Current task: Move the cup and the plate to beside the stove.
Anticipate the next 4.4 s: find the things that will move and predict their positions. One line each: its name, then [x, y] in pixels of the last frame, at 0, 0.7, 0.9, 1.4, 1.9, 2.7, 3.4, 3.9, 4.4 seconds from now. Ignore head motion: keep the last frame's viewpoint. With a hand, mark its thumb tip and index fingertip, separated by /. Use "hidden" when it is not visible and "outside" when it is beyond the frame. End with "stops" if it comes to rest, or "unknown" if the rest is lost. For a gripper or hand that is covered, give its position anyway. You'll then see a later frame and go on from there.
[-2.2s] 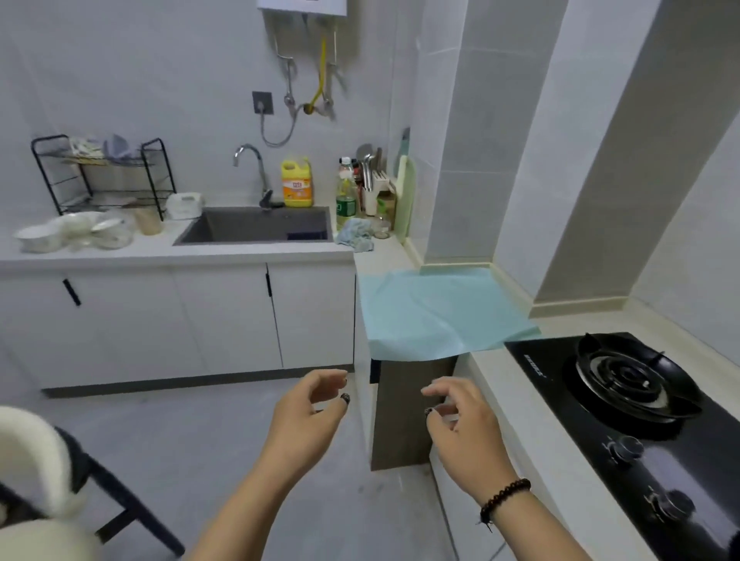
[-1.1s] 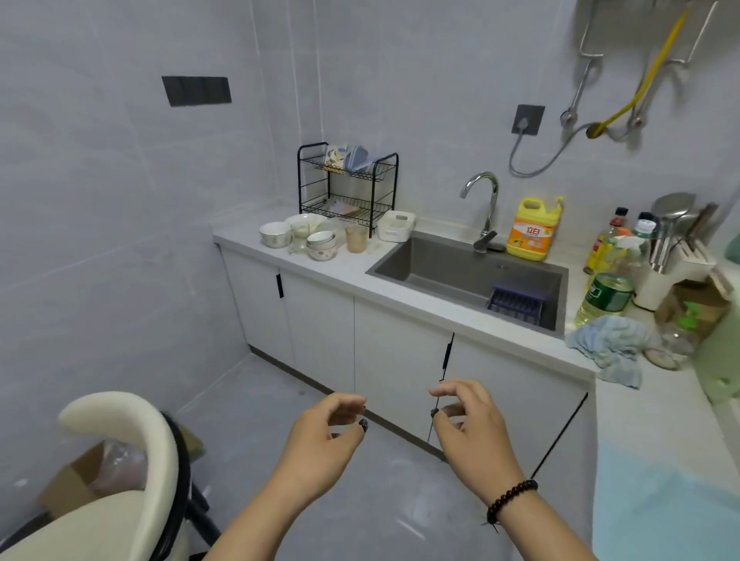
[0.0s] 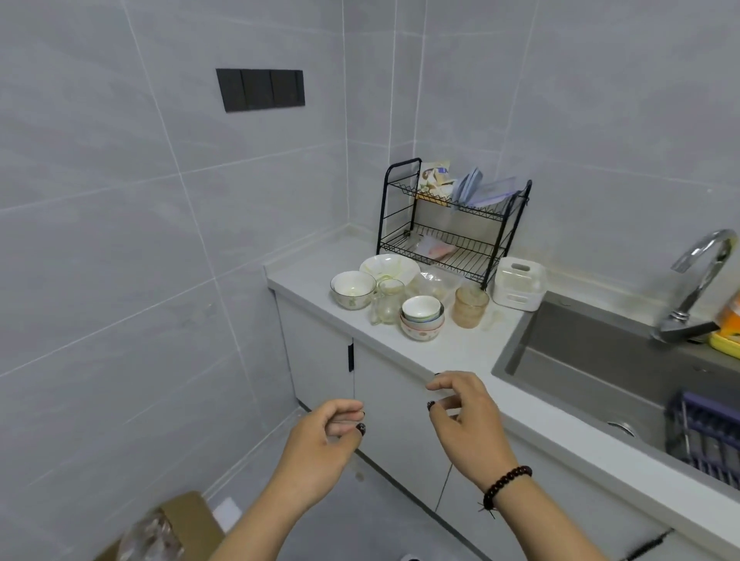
amber glass cup: [469, 305] [469, 305] [469, 305] [469, 305] [469, 305] [469, 305] [473, 295] [445, 243] [422, 249]
left hand: [356, 434]/[366, 410] [363, 278]/[371, 265] [359, 266]/[366, 254] [351, 244]/[357, 236] [387, 257]/[395, 253] [402, 264]/[410, 259] [415, 269]/[425, 264] [431, 256]/[437, 235] [424, 258]/[425, 239]
right hand: [436, 402]/[422, 388] [421, 268]/[413, 257] [419, 262]/[413, 253] [394, 253]/[391, 244] [435, 267]/[442, 262] [443, 273]/[460, 263] [454, 289]/[483, 282] [430, 239]/[456, 225] [423, 236]/[441, 232]

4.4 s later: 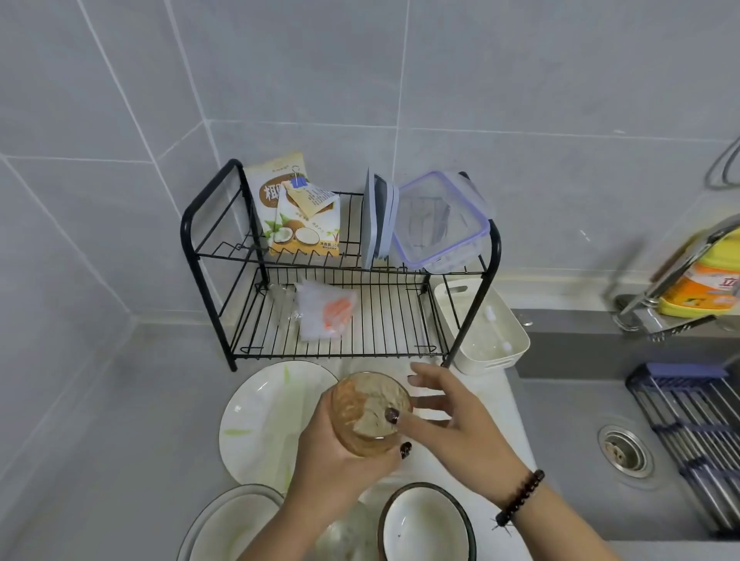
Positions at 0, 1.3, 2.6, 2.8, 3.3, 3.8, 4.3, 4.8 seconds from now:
amber glass cup: [370, 413] [342, 400] [372, 415] [387, 419] [406, 415] [409, 417] [408, 432] [411, 437]
left hand: [403, 458]/[371, 396] [371, 440]/[341, 385] [404, 456]/[365, 394] [417, 458]/[377, 396] [440, 454]/[396, 395] [444, 455]/[401, 397] [452, 467]/[398, 410] [451, 475]/[405, 415]
right hand: [386, 423]/[403, 371] [450, 407]/[455, 409] [467, 380]/[468, 368] [512, 419]/[504, 408] [492, 420]/[498, 423] [492, 414]/[495, 409] [500, 420]/[504, 410] [502, 423]/[503, 418]

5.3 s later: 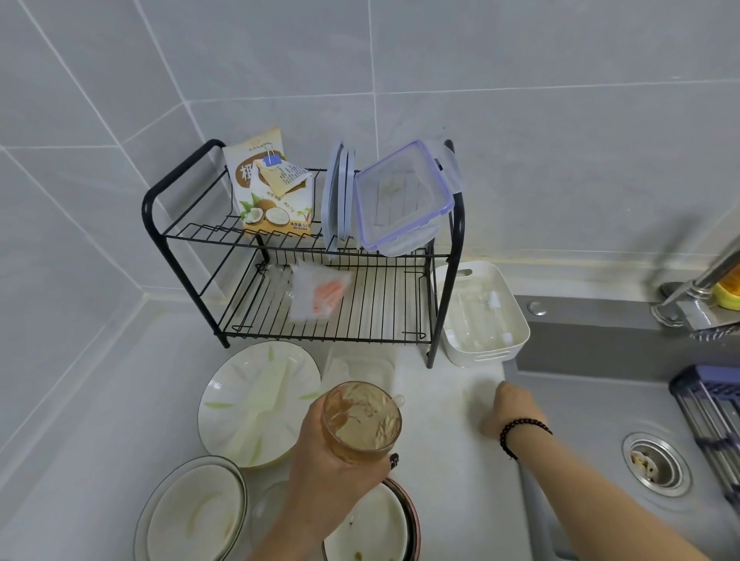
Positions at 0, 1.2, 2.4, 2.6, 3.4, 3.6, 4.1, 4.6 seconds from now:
amber glass cup: [361, 421] [343, 428] [158, 497] [126, 523] [157, 527] [172, 527] [152, 535] [178, 530]
clear glass mug with handle: [269, 514] [269, 514] [269, 514] [269, 514] [269, 514] [269, 514] [283, 521] [285, 530]
left hand: [393, 465]/[359, 402] [377, 472]/[341, 406] outside/[172, 466] outside/[150, 490] outside/[175, 499] outside/[177, 512] outside/[169, 509] outside/[189, 505]
right hand: [498, 417]/[497, 403] [492, 423]/[497, 416] [304, 519]/[299, 509] [287, 557]/[278, 549] outside outside outside outside

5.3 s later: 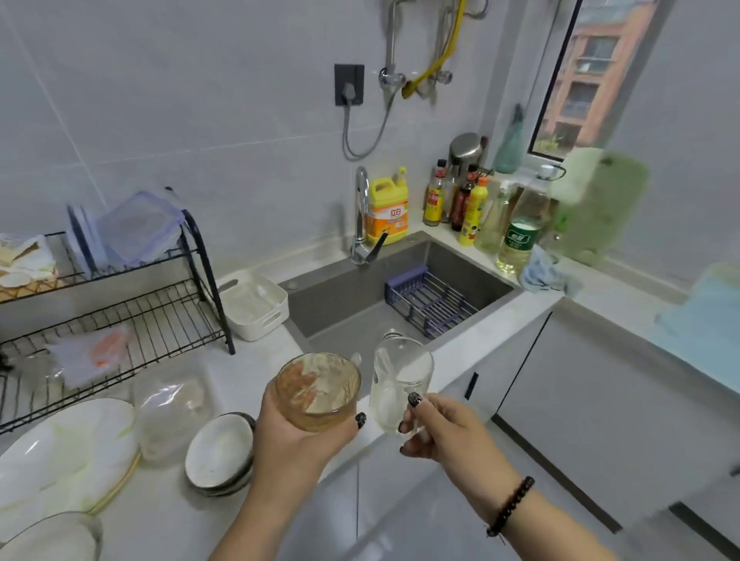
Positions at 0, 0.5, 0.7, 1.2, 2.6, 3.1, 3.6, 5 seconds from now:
amber glass cup: [318, 392] [558, 368] [635, 379] outside outside outside outside outside
clear glass mug with handle: [400, 383] [640, 398] [737, 426] outside outside outside hidden outside
left hand: [362, 431]/[318, 374] [606, 419]/[547, 350] [686, 434]/[624, 363] outside outside outside outside outside
right hand: [410, 401]/[401, 427] [649, 423]/[653, 440] outside/[739, 463] outside outside outside unknown

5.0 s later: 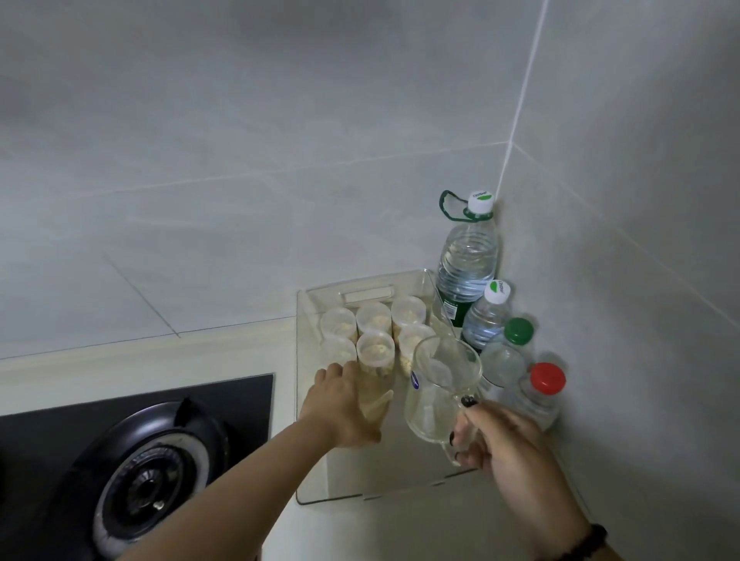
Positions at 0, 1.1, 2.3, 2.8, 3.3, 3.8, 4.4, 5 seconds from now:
amber glass cup: [371, 399] [345, 418] [360, 409] [358, 404] [350, 400] [335, 427] [335, 427] hidden
clear glass mug with handle: [442, 390] [391, 392] [390, 398] [391, 398] [392, 402] [392, 413] [392, 413] hidden
left hand: [384, 433]/[359, 367] [349, 405]/[345, 348] [356, 426]/[357, 356] [355, 418]/[353, 351] [352, 416]/[352, 364] [263, 490]/[262, 464] outside unknown
right hand: [461, 403]/[461, 441] [400, 411]/[385, 428] [394, 426]/[386, 429] [388, 427]/[383, 429] [404, 418]/[406, 419] [367, 465]/[358, 447] outside unknown

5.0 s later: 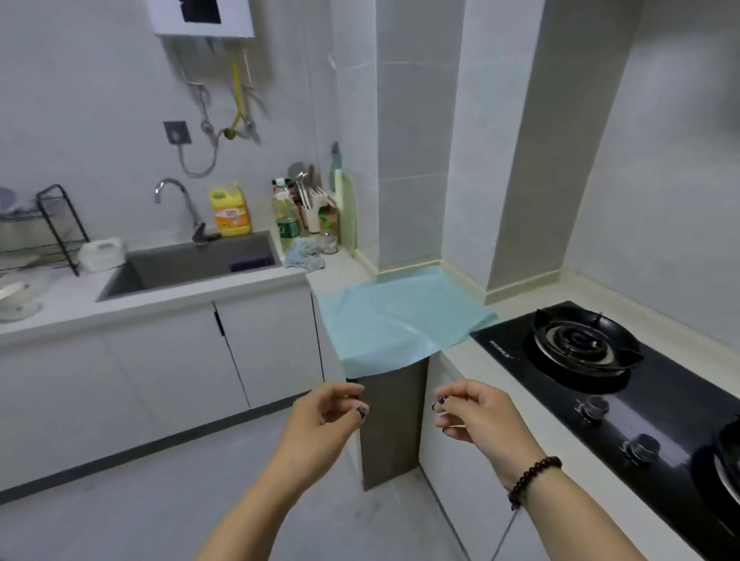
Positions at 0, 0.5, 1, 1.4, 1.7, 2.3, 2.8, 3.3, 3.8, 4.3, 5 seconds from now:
left hand: [363, 411]/[368, 390] [242, 388]/[246, 369] [209, 308]/[209, 294] [127, 306]/[126, 293] [49, 301]/[48, 290] outside outside outside outside outside outside
right hand: [444, 405]/[433, 398] [319, 350]/[307, 349] [263, 274]/[254, 274] [186, 274]/[177, 276] [100, 271]/[90, 272] [4, 275]/outside outside outside outside outside outside

